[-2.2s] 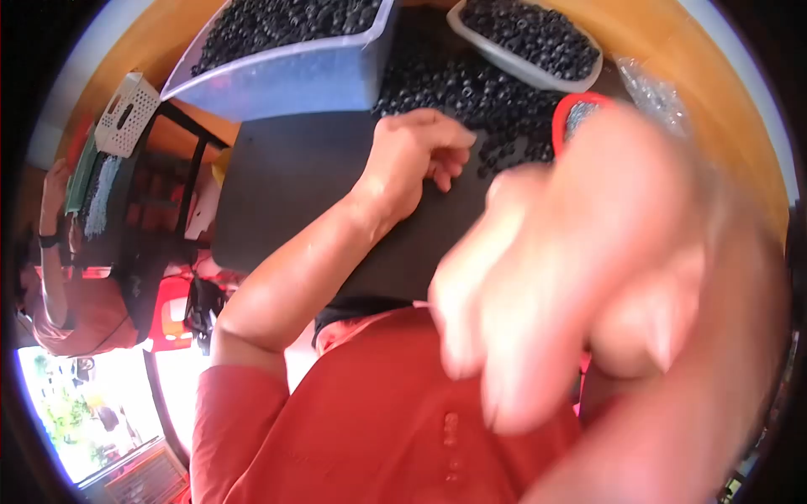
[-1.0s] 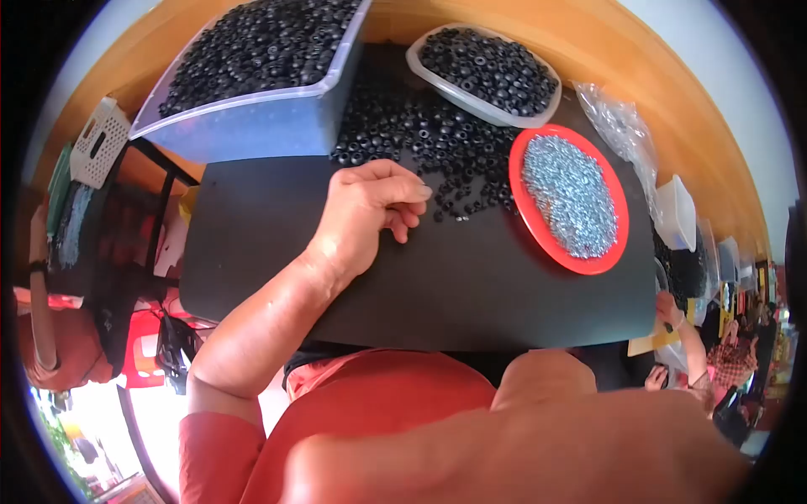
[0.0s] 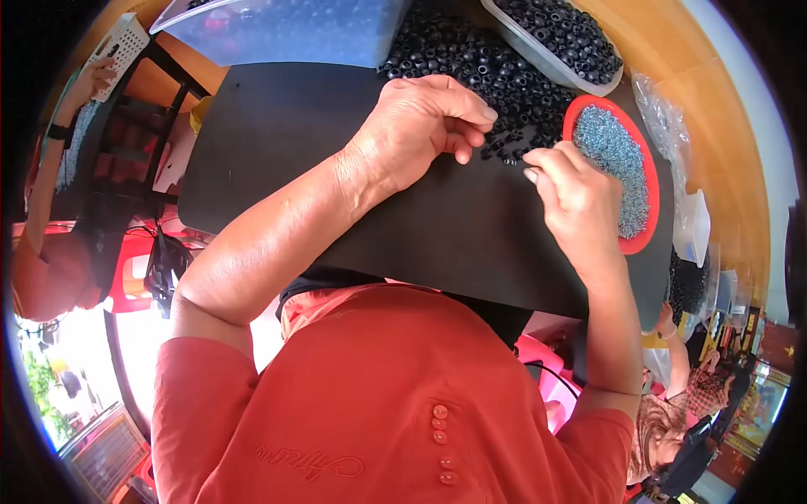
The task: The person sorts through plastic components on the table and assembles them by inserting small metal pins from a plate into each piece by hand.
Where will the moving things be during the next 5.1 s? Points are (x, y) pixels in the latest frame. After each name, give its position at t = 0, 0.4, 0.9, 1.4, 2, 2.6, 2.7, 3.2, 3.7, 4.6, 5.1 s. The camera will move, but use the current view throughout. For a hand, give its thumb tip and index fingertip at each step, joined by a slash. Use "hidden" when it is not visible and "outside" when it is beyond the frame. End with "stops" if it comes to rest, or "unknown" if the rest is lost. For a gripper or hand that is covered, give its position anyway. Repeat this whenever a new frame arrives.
black plastic knob: hidden hidden hidden hidden (505, 136) (500, 136) (504, 135) (477, 94) (487, 106) (503, 128) (502, 129)
small metal pin: (509, 161) (508, 162) hidden hidden (510, 133) hidden hidden hidden hidden hidden hidden
small black plastic insert: hidden hidden hidden hidden hidden hidden hidden hidden (493, 143) (515, 122) (511, 125)
left hand: (483, 107)/(482, 113) (487, 114)/(488, 115) (492, 115)/(493, 120) (493, 121)/(495, 123) (499, 129)/(502, 130) (496, 131)/(498, 129) (495, 128)/(499, 128) (468, 90)/(474, 94) (468, 104)/(476, 105) (496, 122)/(498, 123) (495, 124)/(497, 125)
right hand: (537, 169)/(537, 163) (518, 163)/(522, 162) (519, 162)/(523, 154) (530, 166)/(529, 157) (518, 136)/(520, 129) (514, 131)/(509, 119) (517, 131)/(514, 119) (525, 144)/(525, 134) (507, 154)/(510, 151) (525, 122)/(515, 113) (519, 125)/(512, 113)

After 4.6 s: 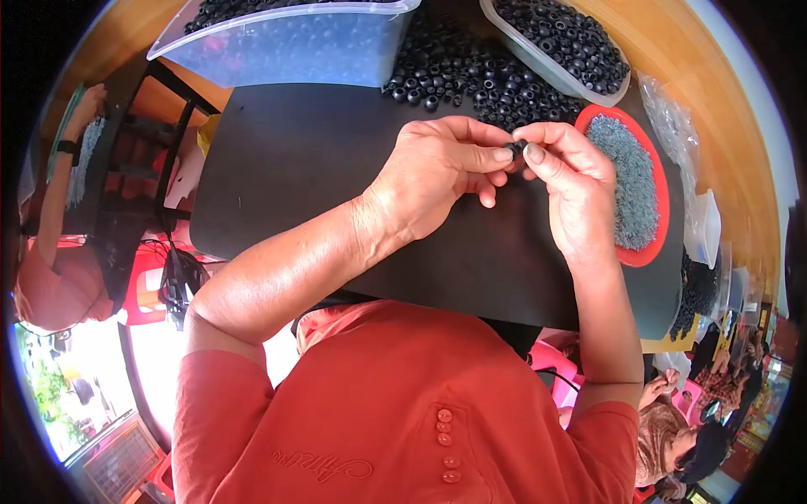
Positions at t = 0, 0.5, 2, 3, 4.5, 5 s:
left hand: (503, 145)/(505, 144) (503, 147)/(505, 146) (503, 148)/(512, 155) outside (503, 137)/(518, 144) (501, 139)/(515, 143)
right hand: (532, 145)/(523, 135) (526, 148)/(519, 135) (511, 170)/(526, 149) (643, 144)/(653, 130) (611, 200)/(612, 199) (603, 197)/(604, 194)

